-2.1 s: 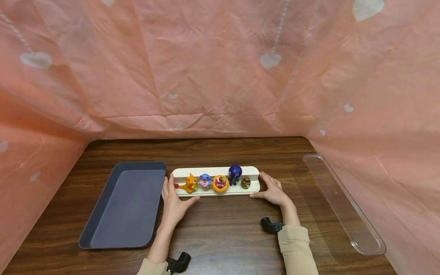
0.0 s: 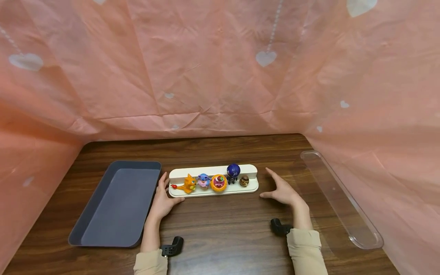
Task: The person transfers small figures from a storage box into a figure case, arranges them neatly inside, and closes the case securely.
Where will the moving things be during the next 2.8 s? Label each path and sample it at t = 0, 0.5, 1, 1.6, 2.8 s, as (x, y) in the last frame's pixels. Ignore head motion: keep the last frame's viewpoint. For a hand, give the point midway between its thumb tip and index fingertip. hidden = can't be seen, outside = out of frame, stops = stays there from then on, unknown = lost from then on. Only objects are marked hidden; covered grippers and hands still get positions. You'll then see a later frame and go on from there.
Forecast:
clear plastic case cover: (335, 200) (335, 200) (333, 199) (329, 197) (251, 171)
right hand: (268, 180) (315, 174) (351, 210) (345, 208) (285, 179)

